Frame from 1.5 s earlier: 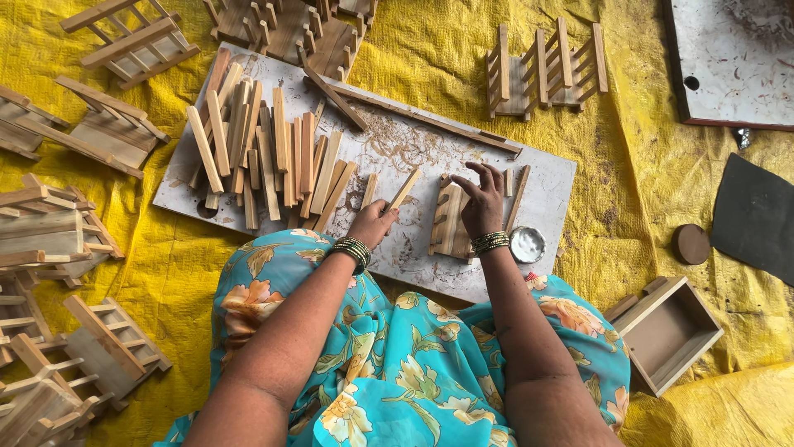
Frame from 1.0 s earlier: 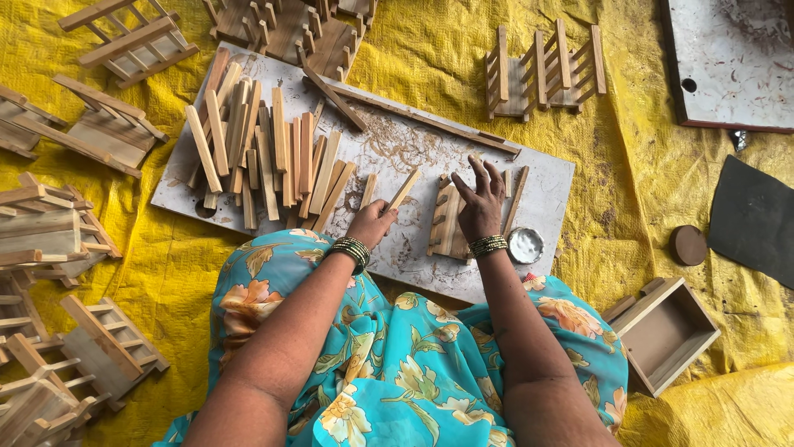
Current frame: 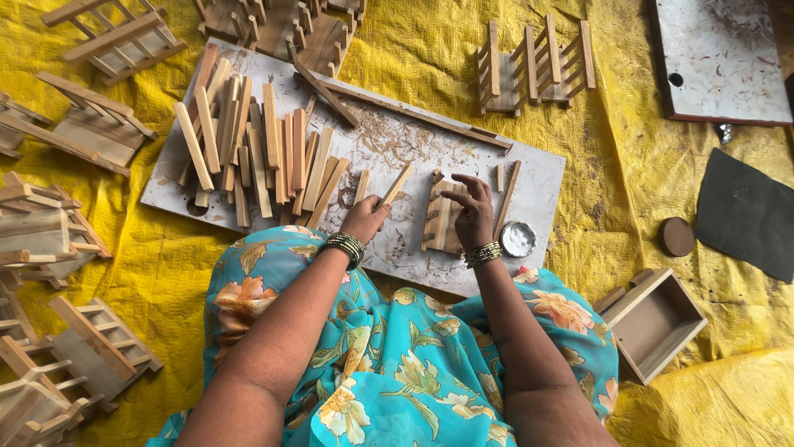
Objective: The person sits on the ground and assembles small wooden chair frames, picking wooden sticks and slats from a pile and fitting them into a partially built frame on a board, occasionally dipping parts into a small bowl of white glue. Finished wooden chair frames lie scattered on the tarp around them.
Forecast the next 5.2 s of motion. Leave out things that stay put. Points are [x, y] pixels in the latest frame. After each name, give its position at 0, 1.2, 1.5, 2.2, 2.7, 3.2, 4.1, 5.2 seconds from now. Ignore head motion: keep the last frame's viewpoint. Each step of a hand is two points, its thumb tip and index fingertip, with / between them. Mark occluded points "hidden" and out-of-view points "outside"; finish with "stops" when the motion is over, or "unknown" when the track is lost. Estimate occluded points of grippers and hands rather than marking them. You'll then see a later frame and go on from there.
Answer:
light wooden slat: [393, 189] [386, 192] [380, 191] [352, 184] [358, 177] [356, 174] [374, 166] [375, 165]
left hand: [391, 205]/[387, 213] [382, 208]/[378, 214] [378, 205]/[373, 212] [351, 195]/[352, 200] [355, 187]/[357, 194] [353, 185]/[353, 191] [370, 179]/[368, 187] [370, 178]/[368, 186]
right hand: [470, 209]/[441, 194] [449, 221]/[429, 192] [450, 224]/[430, 208] [510, 238]/[498, 214] [500, 234]/[490, 220] [499, 230]/[493, 219] [434, 199]/[411, 187] [432, 210]/[410, 181]

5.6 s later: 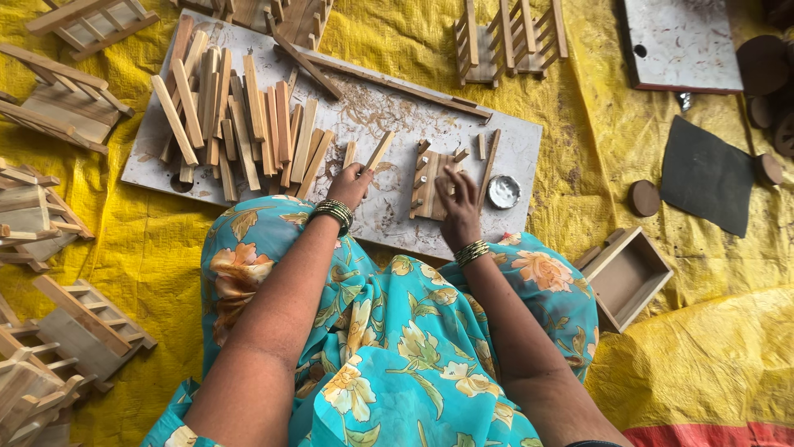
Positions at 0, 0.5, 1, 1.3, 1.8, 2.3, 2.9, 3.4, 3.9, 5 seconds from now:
light wooden slat: [376, 155] [373, 156] [367, 154] [365, 156] [371, 164] [371, 163] [368, 166] [369, 167] [368, 169] [390, 179]
left hand: [376, 166]/[373, 177] [375, 167]/[370, 175] [371, 167]/[367, 174] [369, 171]/[370, 177] [373, 181]/[373, 188] [373, 181]/[372, 184] [370, 184]/[368, 187] [370, 186]/[368, 187] [370, 186]/[368, 187] [399, 180]/[400, 184]
right hand: [456, 203]/[430, 171] [440, 224]/[417, 190] [435, 220]/[420, 192] [449, 222]/[429, 199] [445, 217]/[427, 201] [438, 209]/[427, 196] [444, 227]/[417, 203] [437, 231]/[411, 212] [436, 229]/[412, 210] [462, 201]/[490, 160]

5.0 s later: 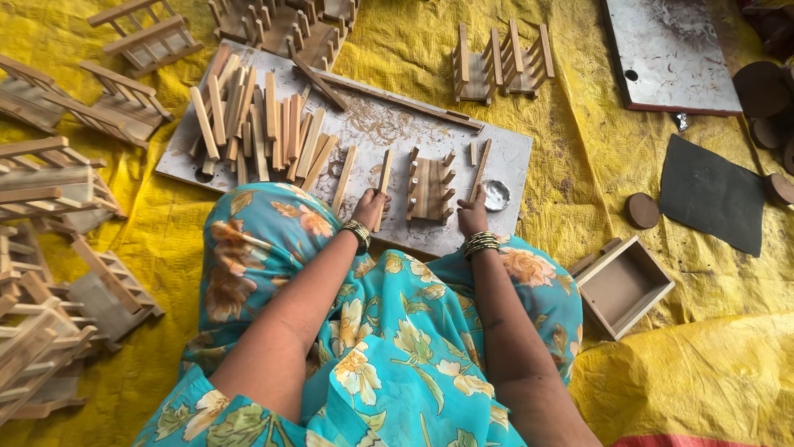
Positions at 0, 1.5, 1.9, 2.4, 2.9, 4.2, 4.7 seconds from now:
light wooden slat: [385, 178] [400, 144] [400, 139] [401, 142] [399, 138] [396, 131] [394, 130]
left hand: [392, 178]/[395, 183] [393, 156]/[386, 149] [395, 148]/[383, 143] [395, 156]/[386, 148] [394, 151]/[385, 144] [393, 144]/[384, 137] [393, 141]/[383, 136]
right hand: [454, 201]/[482, 162] [486, 160]/[502, 133] [485, 155]/[499, 127] [478, 150]/[489, 122] [474, 146]/[486, 118] [470, 139]/[483, 111] [468, 138]/[480, 110]

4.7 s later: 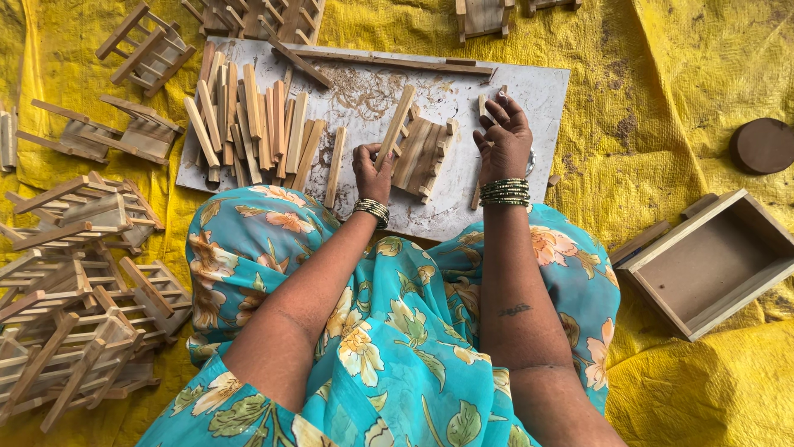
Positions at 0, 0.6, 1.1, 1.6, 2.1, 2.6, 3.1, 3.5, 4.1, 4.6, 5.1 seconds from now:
left hand: [395, 140]/[382, 136] [396, 141]/[381, 135] [379, 132]/[368, 127] [390, 135]/[379, 122] [406, 129]/[390, 112] [398, 129]/[388, 117] [397, 128]/[387, 115] stops
right hand: [484, 125]/[500, 80] [484, 123]/[500, 79] [485, 123]/[502, 81] [482, 123]/[499, 80] [481, 122]/[497, 81] [479, 121]/[496, 84] [478, 120]/[494, 84] [476, 119]/[491, 83] [474, 121]/[489, 83] stops

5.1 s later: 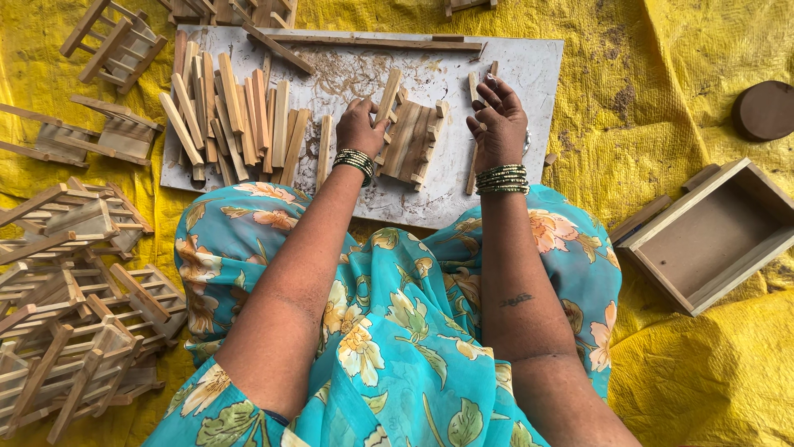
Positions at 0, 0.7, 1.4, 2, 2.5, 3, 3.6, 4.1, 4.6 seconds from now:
light wooden slat: [385, 108] [386, 107] [399, 97] stops
light wooden slat: [324, 153] [324, 153] [324, 153] [335, 140] [281, 128] [317, 121] [348, 113] [355, 111] [360, 110]
left hand: [394, 116]/[380, 104] [396, 112]/[381, 100] [312, 135]/[306, 137] [345, 162]/[339, 154] [309, 127]/[306, 124] [345, 119]/[343, 118] [364, 119]/[364, 120] [371, 124]/[367, 125] [373, 124]/[369, 123]
right hand: [476, 108]/[488, 67] [476, 105]/[490, 64] [502, 106]/[517, 76] [492, 151]/[507, 114] [474, 159]/[490, 115] [416, 172]/[413, 124] [372, 182]/[388, 101] stops

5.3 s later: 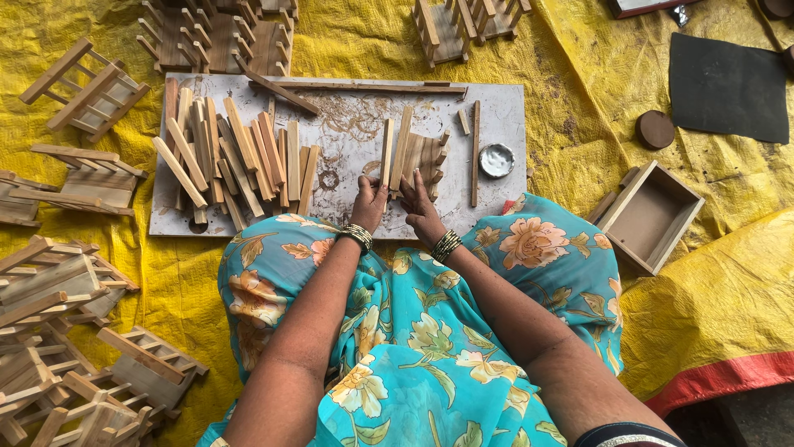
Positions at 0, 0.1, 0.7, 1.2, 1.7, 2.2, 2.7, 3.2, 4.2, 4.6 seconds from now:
light wooden slat: [386, 161] [386, 161] [351, 171] [359, 167] [368, 163] [368, 163] [368, 163] [360, 174] [328, 150] [338, 149]
left hand: [392, 174]/[381, 174] [391, 172]/[381, 173] [356, 176]/[334, 172] [397, 148]/[390, 114] [427, 141]/[420, 98] [424, 141]/[417, 100] [425, 139]/[420, 96] [369, 187]/[345, 173] [338, 152]/[340, 154] [347, 152]/[347, 153]
right hand: [403, 222]/[411, 149] [403, 221]/[411, 149] [411, 212]/[422, 143] [470, 151]/[477, 119] [462, 147]/[466, 119] [459, 149]/[462, 121] [460, 149]/[466, 120] [479, 139]/[488, 117] [522, 179]/[505, 150] [521, 175]/[504, 153]

